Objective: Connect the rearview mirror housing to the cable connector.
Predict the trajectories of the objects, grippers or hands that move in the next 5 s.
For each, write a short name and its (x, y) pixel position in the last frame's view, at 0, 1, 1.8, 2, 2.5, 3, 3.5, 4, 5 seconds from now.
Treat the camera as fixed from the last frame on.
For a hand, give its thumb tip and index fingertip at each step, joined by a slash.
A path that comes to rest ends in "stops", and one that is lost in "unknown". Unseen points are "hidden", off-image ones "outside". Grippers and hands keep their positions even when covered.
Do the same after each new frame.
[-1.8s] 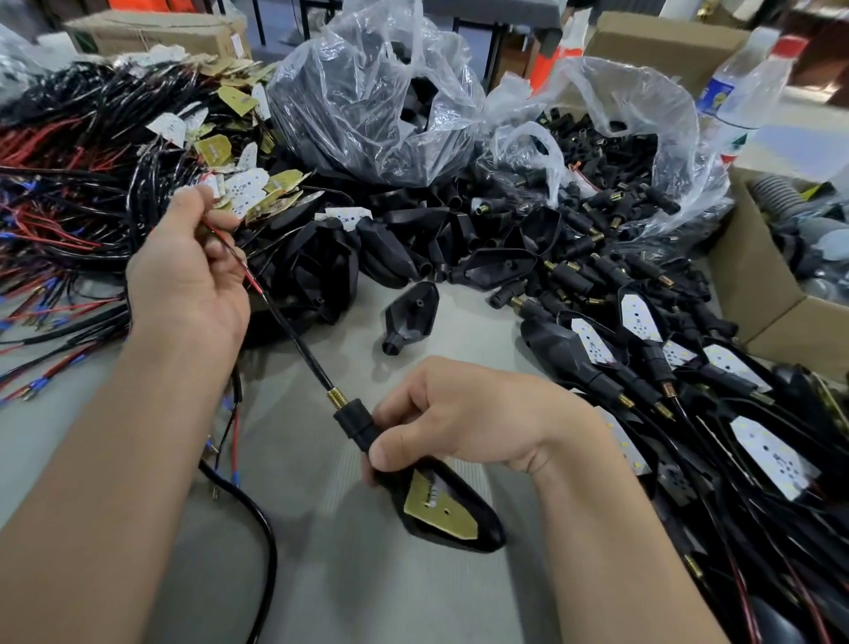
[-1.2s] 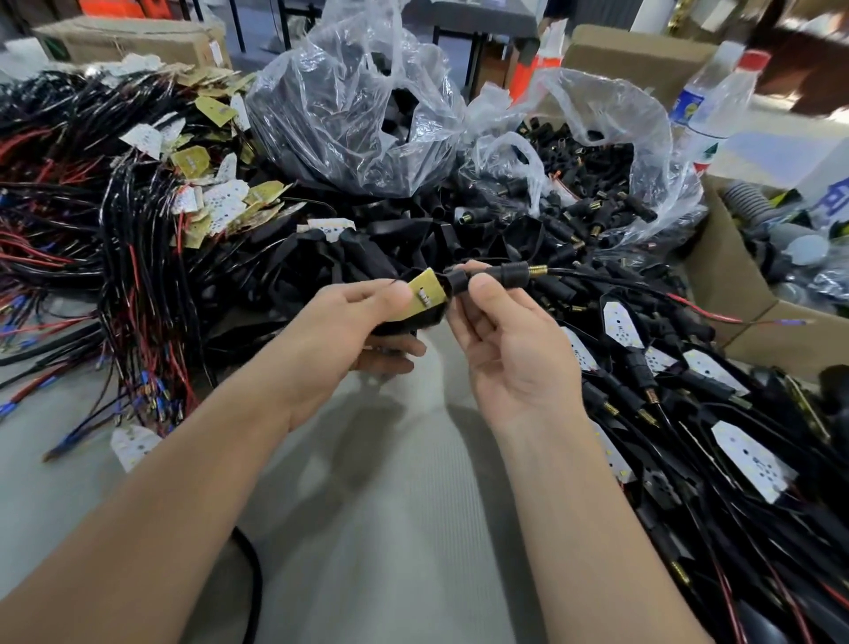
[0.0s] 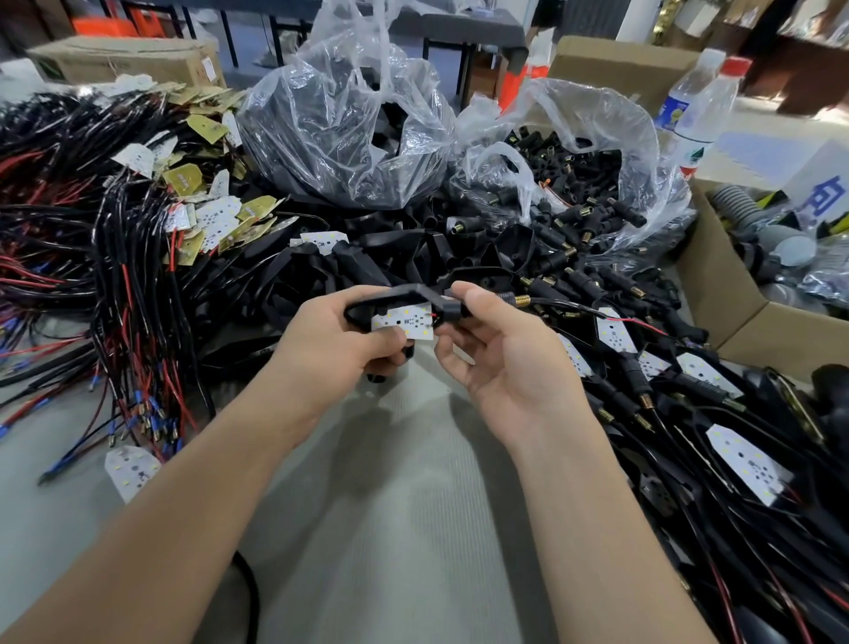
black mirror housing with fitted connector and cable: (402, 315) (407, 318) (396, 315) (399, 319) (390, 313) (392, 311) (388, 293) (400, 300) (376, 299)
left hand: (401, 339)/(405, 303) (405, 320)/(394, 305) (417, 329)/(414, 292) (421, 332)/(419, 295) (417, 327)/(388, 276) (379, 297)/(375, 289) (369, 289)/(371, 285) (378, 293)/(375, 291) (363, 279)/(379, 274)
right hand: (454, 301)/(446, 290) (456, 312)/(468, 308) (452, 303)/(450, 312) (457, 304)/(455, 313) (443, 304)/(448, 302) (434, 312)/(447, 311) (428, 302)/(436, 304) (448, 297)/(462, 306) (475, 301)/(459, 293)

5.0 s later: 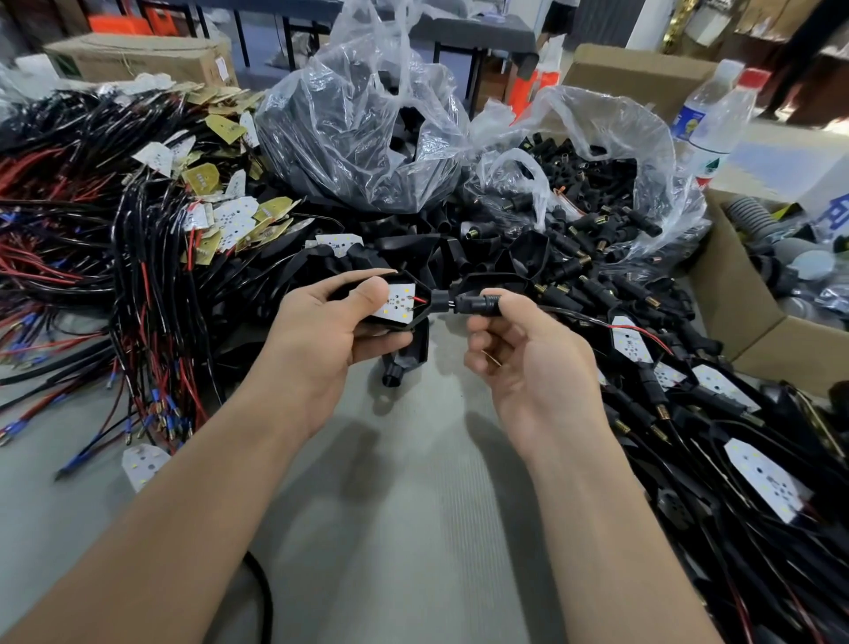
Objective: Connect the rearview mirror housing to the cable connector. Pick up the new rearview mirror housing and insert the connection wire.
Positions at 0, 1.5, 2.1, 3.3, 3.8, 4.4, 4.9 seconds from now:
black mirror housing with fitted connector and cable: (391, 303) (462, 313) (548, 373) stops
black plastic mirror housing: hidden hidden hidden (313, 281) (333, 288) (154, 204) (68, 221)
black plastic mirror housing: (405, 355) (405, 355) (405, 355) (405, 355) (380, 386) (231, 375) (231, 375)
left hand: (381, 283)/(397, 279) (430, 313)/(456, 293) (477, 371)/(491, 361) (412, 330)/(410, 318) (326, 313)/(342, 301) (156, 212)/(191, 182) (96, 246)/(100, 184)
right hand: (492, 308)/(476, 300) (524, 304)/(519, 294) (629, 410)/(613, 413) (497, 324)/(488, 318) (409, 370)/(379, 362) (278, 227)/(286, 257) (209, 331)/(221, 321)

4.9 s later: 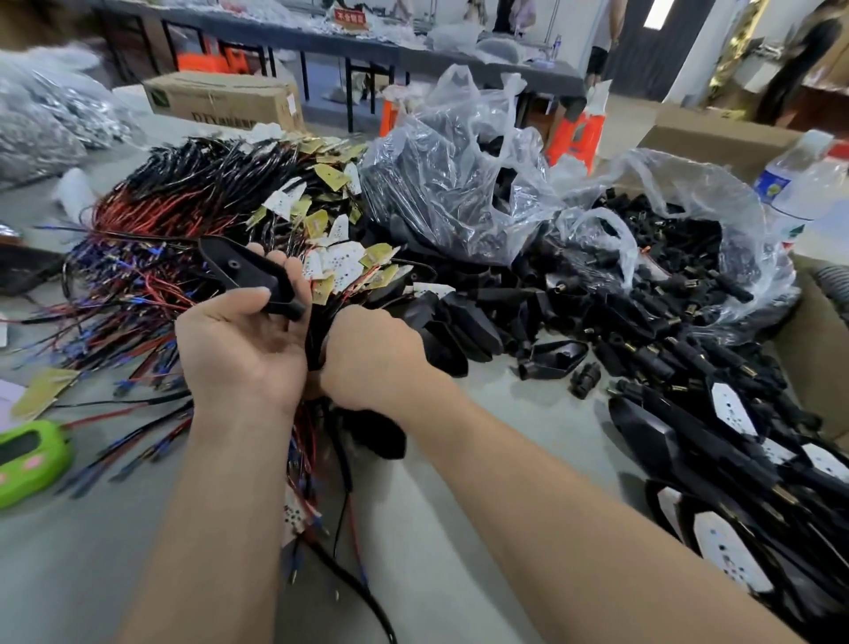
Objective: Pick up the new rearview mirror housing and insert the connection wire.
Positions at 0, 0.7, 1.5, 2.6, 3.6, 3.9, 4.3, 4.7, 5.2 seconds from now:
black plastic mirror housing: (249, 275) (513, 365) (503, 381) (515, 386) (479, 328) (409, 297) (408, 304) (507, 361) (522, 367)
black and red cable with white LED board: (338, 445) (583, 328) (624, 339) (623, 336) (507, 372) (515, 421) (544, 397) (551, 470) (556, 468)
left hand: (273, 299)/(269, 240) (515, 405)/(536, 366) (502, 442)/(524, 390) (502, 453)/(535, 389) (503, 358)/(525, 325) (433, 309)/(450, 281) (438, 336)/(434, 278) (518, 422)/(542, 366) (525, 424)/(549, 360)
right hand: (326, 369)/(341, 362) (579, 299)/(592, 305) (594, 354)/(599, 360) (562, 367)/(567, 374) (514, 405)/(528, 380) (559, 460)/(540, 448) (586, 418)/(556, 390) (541, 368)/(528, 339) (526, 377)/(522, 363)

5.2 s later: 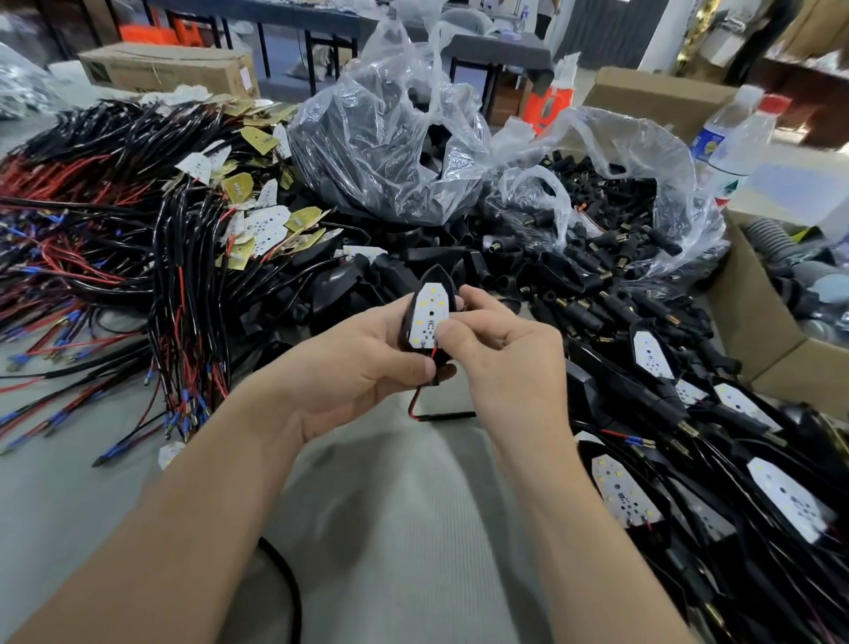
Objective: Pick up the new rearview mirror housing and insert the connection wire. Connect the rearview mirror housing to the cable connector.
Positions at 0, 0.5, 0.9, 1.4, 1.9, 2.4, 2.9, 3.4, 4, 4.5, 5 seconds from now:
black plastic mirror housing: (428, 316) (382, 284) (328, 267) (347, 298) (322, 284) (353, 290) (366, 314) (440, 502) (390, 568) (380, 575) (376, 596)
black and red cable with white LED board: (467, 416) (450, 413) (452, 370) (462, 383) (458, 351) (450, 342) (503, 223) (442, 338) (390, 418) (376, 443) (358, 453)
left hand: (435, 374)/(466, 312) (382, 276)/(410, 278) (333, 271)/(356, 259) (342, 274)/(361, 275) (326, 278)/(331, 261) (355, 279)/(363, 265) (388, 319)/(392, 308) (421, 305)/(446, 375) (402, 325)/(416, 313) (421, 323)/(433, 313) (412, 331)/(419, 324)
right hand: (437, 328)/(429, 312) (415, 326)/(432, 284) (435, 367)/(412, 372) (421, 354)/(416, 388) (446, 354)/(448, 375) (396, 337)/(393, 281) (417, 281)/(380, 273) (445, 427)/(404, 447) (497, 343)/(463, 339) (499, 344)/(497, 342) (447, 338)/(488, 322)

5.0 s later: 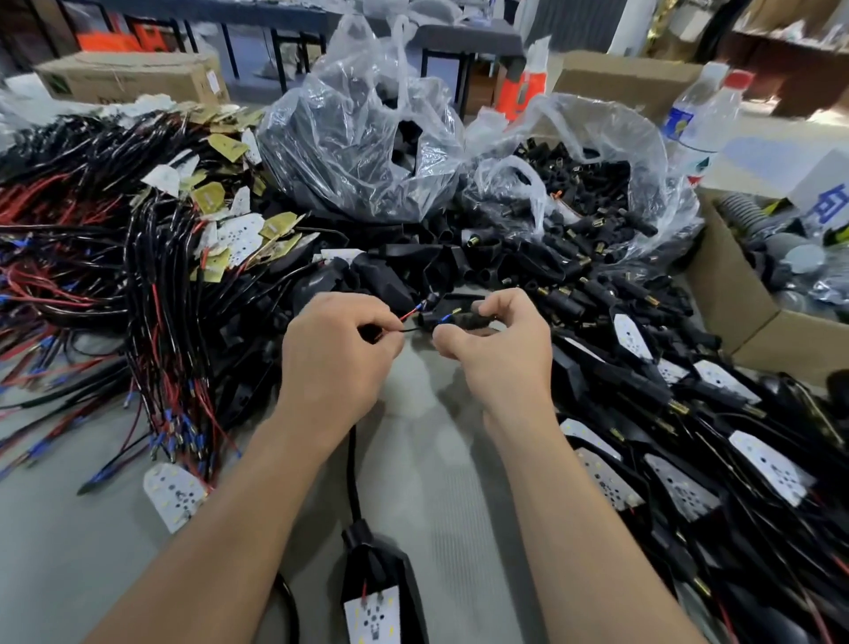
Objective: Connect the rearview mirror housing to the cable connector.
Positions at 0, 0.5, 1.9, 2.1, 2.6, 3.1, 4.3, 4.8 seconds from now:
black plastic mirror housing: (379, 598) (380, 611) (378, 621) (383, 626) (382, 627) (386, 628) (390, 634) (379, 642)
black and red cable with white LED board: (352, 458) (344, 460) (343, 474) (359, 482) (374, 479) (386, 477) (392, 476) (382, 486)
black cylindrical connector with brass tip: (474, 320) (469, 332) (446, 332) (446, 327) (444, 335) (443, 336) (438, 326) (441, 335)
left hand: (397, 332)/(404, 324) (389, 334)/(402, 325) (407, 333)/(418, 329) (425, 331)/(421, 298) (419, 355)/(424, 350) (417, 350)/(422, 348) (425, 332)/(426, 329) (400, 317)/(408, 340)
right hand: (433, 336)/(472, 317) (462, 344)/(474, 318) (443, 337)/(454, 318) (446, 331)/(447, 316) (438, 337)/(455, 319) (435, 336)/(445, 319) (446, 307)/(433, 314) (459, 317)/(436, 315)

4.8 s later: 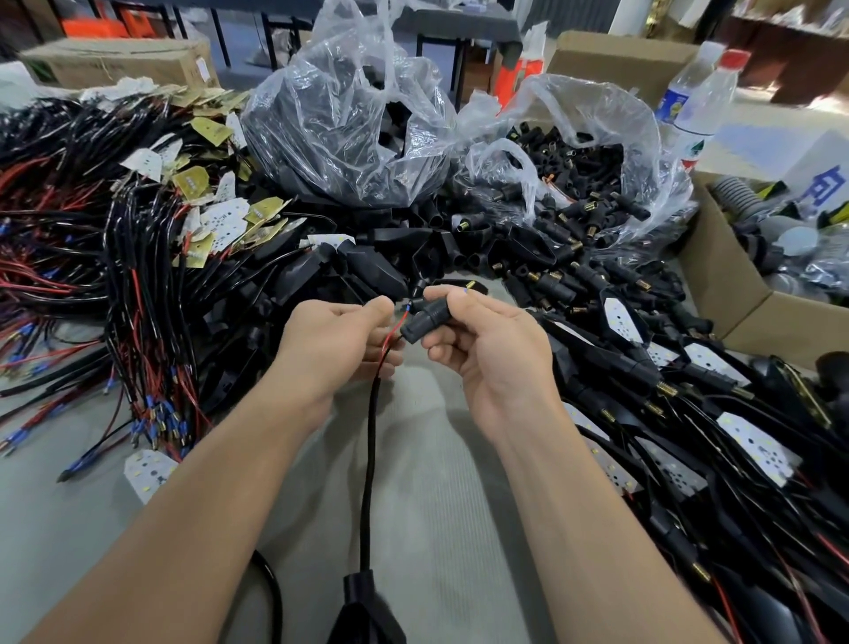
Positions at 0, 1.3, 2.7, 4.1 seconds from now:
black plastic mirror housing: (365, 624) (427, 621) (436, 603) (440, 611)
black and red cable with white LED board: (369, 471) (439, 452) (430, 446) (427, 458)
black cylindrical connector with brass tip: (427, 319) (465, 305) (447, 305) (439, 311)
left hand: (386, 301)/(394, 325) (412, 316)/(410, 307) (424, 321)/(428, 320) (413, 329)/(411, 319)
right hand: (446, 300)/(422, 298) (485, 293)/(472, 285) (471, 294)/(460, 282) (461, 293)/(460, 280)

